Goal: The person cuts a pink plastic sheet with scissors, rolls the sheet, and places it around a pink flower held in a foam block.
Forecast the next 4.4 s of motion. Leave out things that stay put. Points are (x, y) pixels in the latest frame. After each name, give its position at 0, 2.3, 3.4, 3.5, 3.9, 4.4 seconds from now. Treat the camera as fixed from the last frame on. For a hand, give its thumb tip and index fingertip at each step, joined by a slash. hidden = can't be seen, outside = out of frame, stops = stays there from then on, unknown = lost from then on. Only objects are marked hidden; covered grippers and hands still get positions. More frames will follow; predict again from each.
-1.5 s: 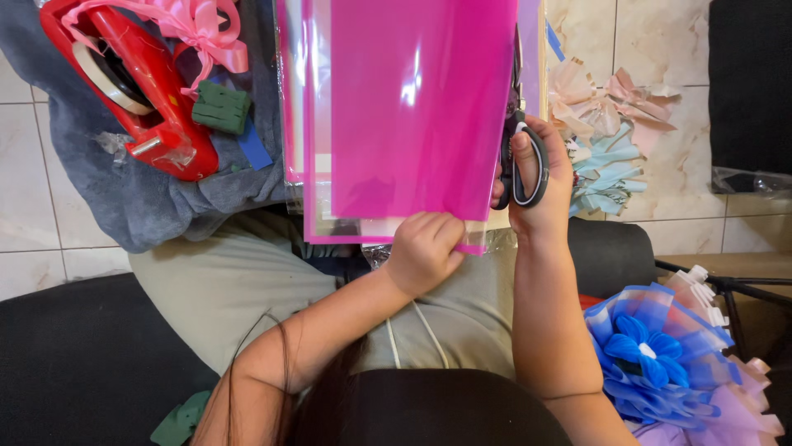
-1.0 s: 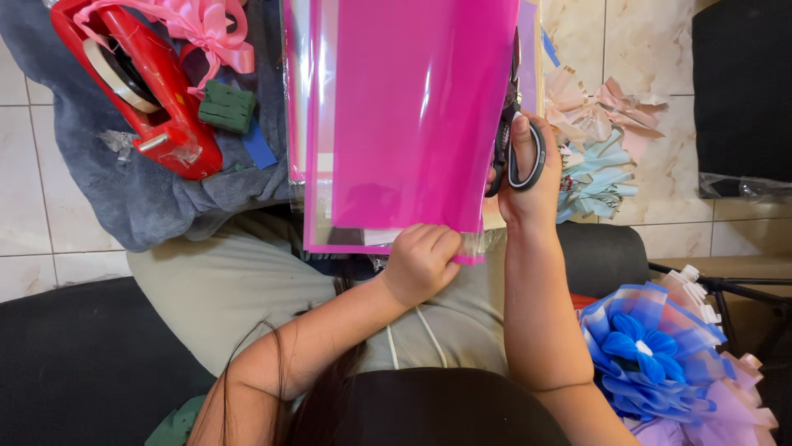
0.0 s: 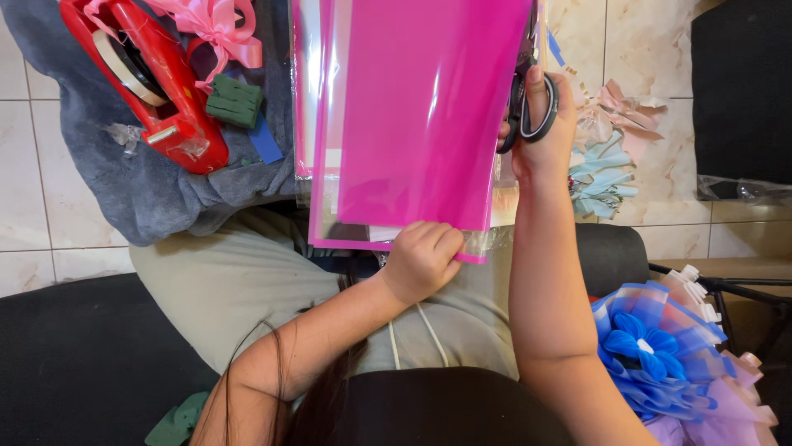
black-handled scissors: (526, 74) outside hidden hidden hidden (510, 64)
bright pink plastic sheet: (418, 124) (405, 121) (431, 155) (435, 161) (433, 129) (416, 115)
left hand: (450, 255)/(449, 259) (405, 287)/(399, 303) (328, 294)/(341, 274) (295, 288)/(303, 278) (276, 288)/(247, 188) (340, 192)/(328, 182)
right hand: (538, 75)/(529, 94) outside (492, 201)/(498, 197) (499, 204)/(505, 199) (514, 182)/(521, 176) (507, 172)/(543, 137)

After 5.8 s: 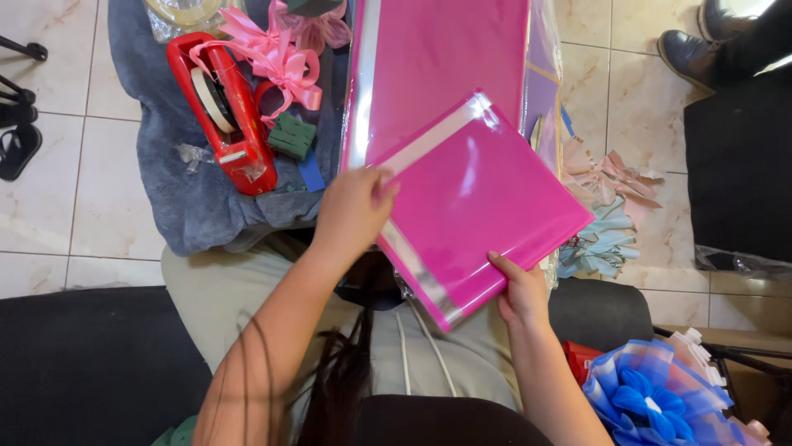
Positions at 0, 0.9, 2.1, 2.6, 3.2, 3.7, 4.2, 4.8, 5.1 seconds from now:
black-handled scissors: (536, 133) (536, 133) (536, 133) (536, 133) (536, 133) (536, 133) (531, 176) stops
bright pink plastic sheet: (476, 208) (476, 215) (461, 122) (463, 109) (421, 133) (412, 126) (409, 133) stops
left hand: (400, 195)/(386, 194) (427, 177)/(415, 160) (371, 168)/(365, 164) (375, 161)/(374, 161) (364, 175)/(353, 172) (457, 170)/(451, 130) (455, 177)/(447, 131) (465, 170)/(447, 128) (472, 183)/(468, 137)
right hand: (492, 259)/(511, 248) (496, 251)/(520, 233) (481, 172)/(521, 140) (478, 175)/(508, 155) (462, 181)/(487, 150) (462, 178)/(486, 142) (496, 222)/(530, 197) (512, 219)/(535, 210) (517, 219)/(548, 195)

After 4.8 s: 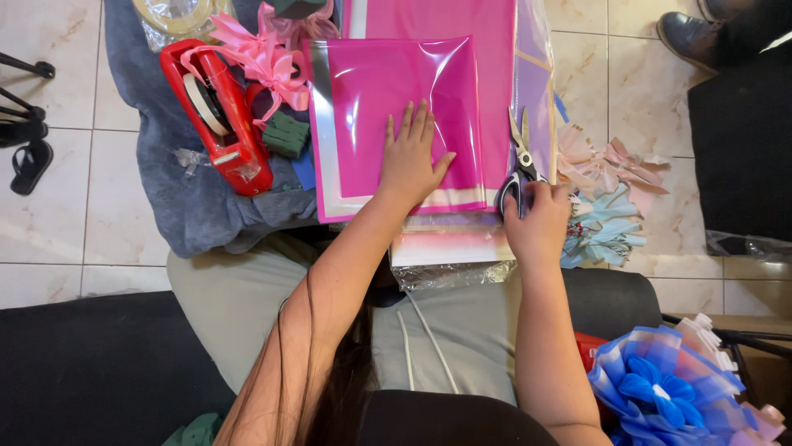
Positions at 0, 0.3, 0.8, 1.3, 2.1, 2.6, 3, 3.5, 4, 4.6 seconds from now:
black-handled scissors: (523, 166) (536, 165) (554, 235) (583, 259) (503, 248) (513, 258) (523, 208) (522, 197) (512, 196) (493, 199)
left hand: (456, 161)/(436, 120) (463, 174)/(457, 128) (462, 172)/(456, 128) (460, 173)/(455, 130) (454, 161)/(447, 118) stops
right hand: (506, 209)/(529, 198) (511, 208)/(541, 183) (528, 256)/(522, 254) (530, 291)/(549, 256) (500, 274)/(471, 270) (510, 291)/(480, 289) (497, 251)/(470, 236) (509, 249)/(475, 233) (507, 249)/(478, 242) (498, 249)/(479, 244)

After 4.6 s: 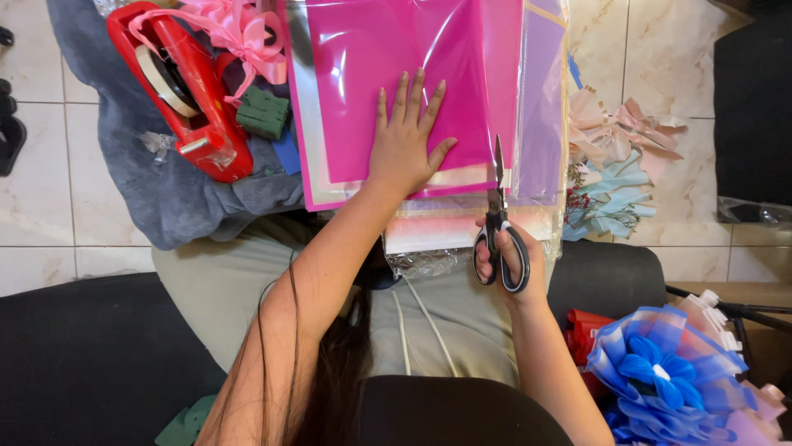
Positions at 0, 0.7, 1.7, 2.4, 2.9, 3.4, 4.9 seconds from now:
black-handled scissors: (497, 213) (493, 188) (492, 143) (490, 106) (488, 88) (487, 63) outside
right hand: (501, 238)/(480, 230) (498, 211)/(478, 204) (498, 160)/(491, 180) (493, 121)/(494, 143) (486, 99)/(487, 123) (486, 79)/(488, 107) (514, 41)/(534, 13)

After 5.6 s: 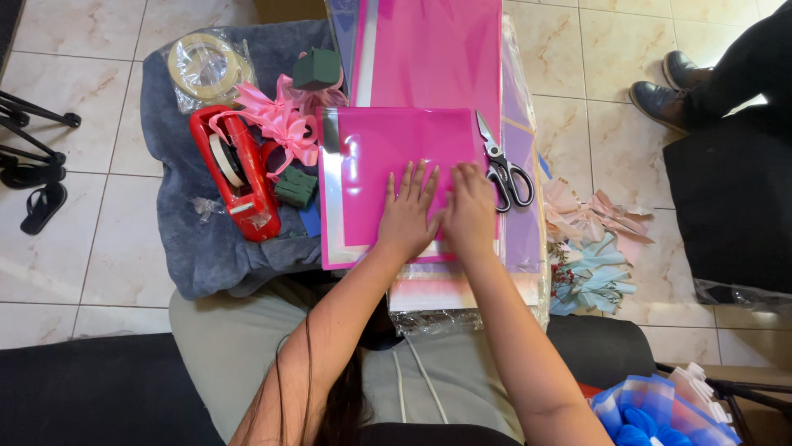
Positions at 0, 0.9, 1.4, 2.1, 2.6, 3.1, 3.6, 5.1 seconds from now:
bright pink plastic sheet: (406, 186) (411, 183) (412, 188) (410, 153) (409, 230) (416, 236) (410, 270) (419, 251)
left hand: (448, 219)/(441, 174) (396, 126)/(400, 106) (412, 124)/(413, 117) (461, 109)/(463, 106) (416, 304)/(419, 294) (357, 307)/(356, 290) (336, 299)/(330, 279) (347, 278)/(334, 283)
right hand: (451, 201)/(453, 176) (443, 199)/(437, 182) (440, 197)/(436, 182) (510, 113)/(500, 114) (457, 293)/(450, 287) (463, 310)/(459, 309) (468, 298)/(458, 290) (432, 262)/(435, 246)

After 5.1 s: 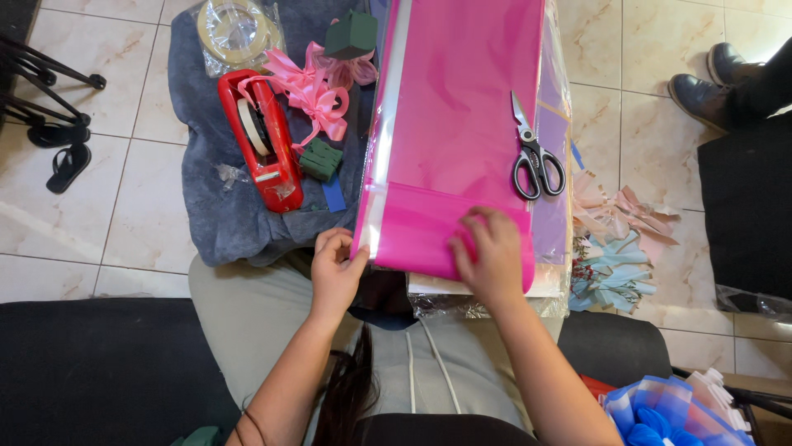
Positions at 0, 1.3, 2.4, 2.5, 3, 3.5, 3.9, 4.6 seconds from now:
bright pink plastic sheet: (443, 233) (467, 223) (490, 169) (489, 159) (493, 166) (519, 169) (487, 172) (486, 174)
left hand: (367, 255)/(354, 259) (436, 262)/(434, 251) (441, 198)/(439, 191) (442, 198)/(439, 192) (444, 204)/(431, 199) (446, 208)/(420, 210) (437, 216)/(423, 215) (449, 215)/(451, 198)
right hand: (456, 245)/(461, 229) (455, 258)/(471, 239) (458, 207)/(481, 181) (449, 213)/(472, 187) (463, 209)/(481, 189) (470, 210)/(494, 191) (456, 216)/(476, 192) (449, 216)/(468, 194)

